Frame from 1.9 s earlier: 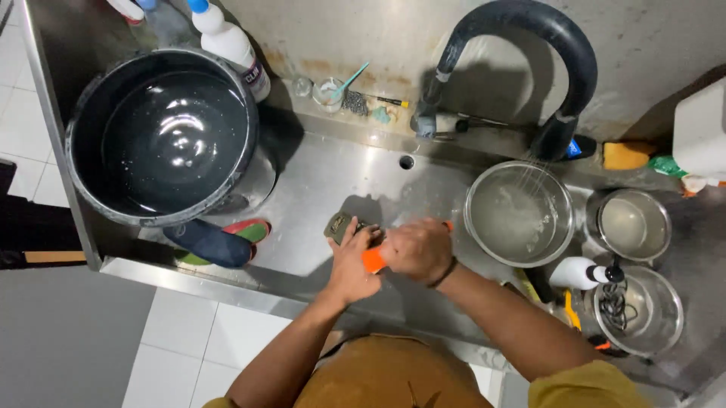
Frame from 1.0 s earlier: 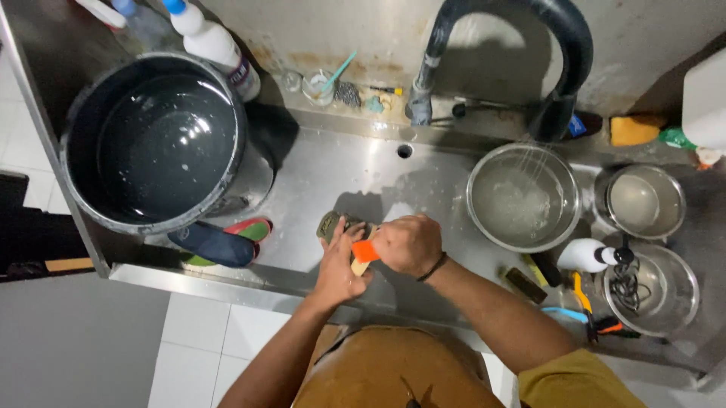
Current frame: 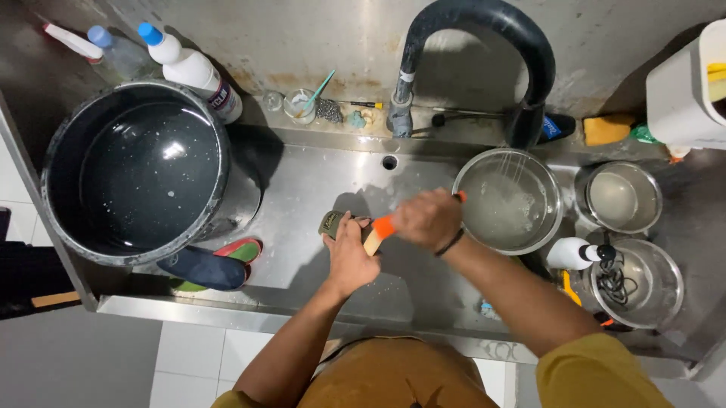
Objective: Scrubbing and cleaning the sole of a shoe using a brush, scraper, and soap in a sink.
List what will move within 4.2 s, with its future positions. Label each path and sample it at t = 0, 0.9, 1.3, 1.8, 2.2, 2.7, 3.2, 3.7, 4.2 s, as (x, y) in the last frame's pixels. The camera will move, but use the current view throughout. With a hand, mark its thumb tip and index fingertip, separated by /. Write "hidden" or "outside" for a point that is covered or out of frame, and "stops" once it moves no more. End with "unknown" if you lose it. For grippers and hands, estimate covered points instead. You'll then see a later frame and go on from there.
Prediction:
orange and black scrub brush: (415, 214) (446, 201) (476, 195) (419, 221) (415, 216) (421, 195) (407, 220) (474, 208) (359, 250)
left hand: (374, 256)/(367, 231) (369, 256)/(359, 229) (385, 246)/(373, 215) (396, 233)/(389, 218) (396, 234)/(389, 215) (389, 234)/(380, 215) (388, 237)/(378, 213) (360, 246)/(355, 222) (334, 264)/(325, 241)
right hand: (397, 217)/(409, 226) (427, 199)/(438, 205) (472, 189)/(480, 197) (407, 203)/(425, 215) (402, 201)/(416, 210) (398, 205)/(411, 216) (398, 207)/(407, 215) (472, 198)/(474, 207) (357, 225)/(362, 235)

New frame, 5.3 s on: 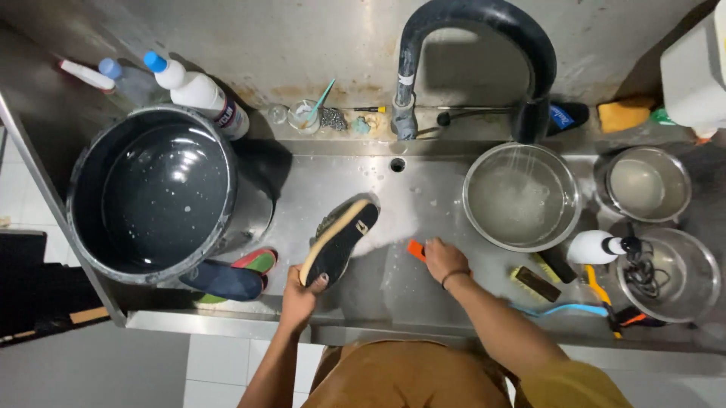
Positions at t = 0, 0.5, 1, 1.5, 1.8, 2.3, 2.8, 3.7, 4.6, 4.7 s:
olive sneaker with black and tan sole: (339, 241) (359, 254) (361, 242) (403, 217) (414, 204) (333, 210) (312, 256) (299, 272) (359, 247) (366, 244)
orange and black scrub brush: (432, 258) (467, 255) (467, 255) (467, 255) (467, 255) (479, 254) (495, 283) hidden (492, 292) (492, 292)
steel wool scrubber: (332, 119) (332, 119) (332, 119) (332, 119) (332, 119) (332, 119) (332, 119) (332, 119) (506, 181) (518, 196)
left hand: (323, 272)/(312, 267) (321, 266)/(322, 262) (333, 204)/(322, 201) (403, 171)/(396, 174) (404, 171)/(397, 159) (304, 189)/(285, 172) (262, 251)/(249, 250) (258, 274)/(252, 260) (370, 213)/(370, 211) (378, 217)/(377, 211)
right hand: (426, 243)/(431, 253) (451, 249)/(450, 237) (428, 241)/(423, 238) (462, 182)/(453, 186) (501, 177)/(500, 181) (452, 248)/(445, 231) (502, 294)/(489, 274) (335, 209)/(325, 200) (494, 183)/(504, 169) (512, 199)/(525, 189)

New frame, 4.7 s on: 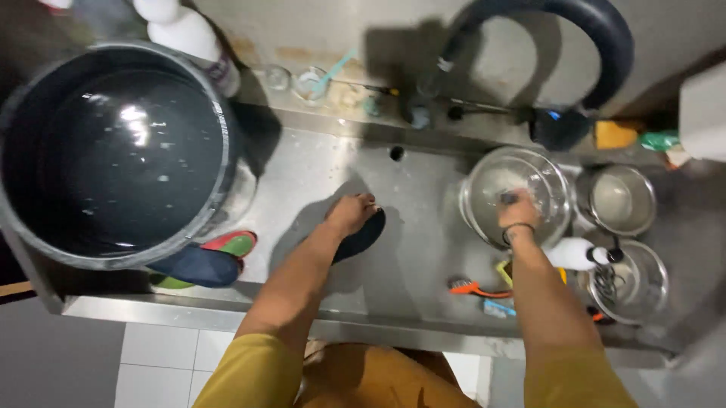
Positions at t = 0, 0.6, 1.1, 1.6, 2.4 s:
olive sneaker with black and tan sole: (358, 233) (361, 248) (368, 253) stops
steel wool scrubber: (508, 199) (486, 195) (390, 213) hidden hidden
left hand: (375, 206)/(373, 200) (366, 276)/(351, 230) (368, 290)/(348, 248) (360, 288)/(346, 249) (364, 285)/(343, 250)
right hand: (501, 202)/(513, 194) (478, 202)/(482, 185) (382, 211)/(381, 203) (365, 229)/(360, 232) (375, 223)/(369, 222)

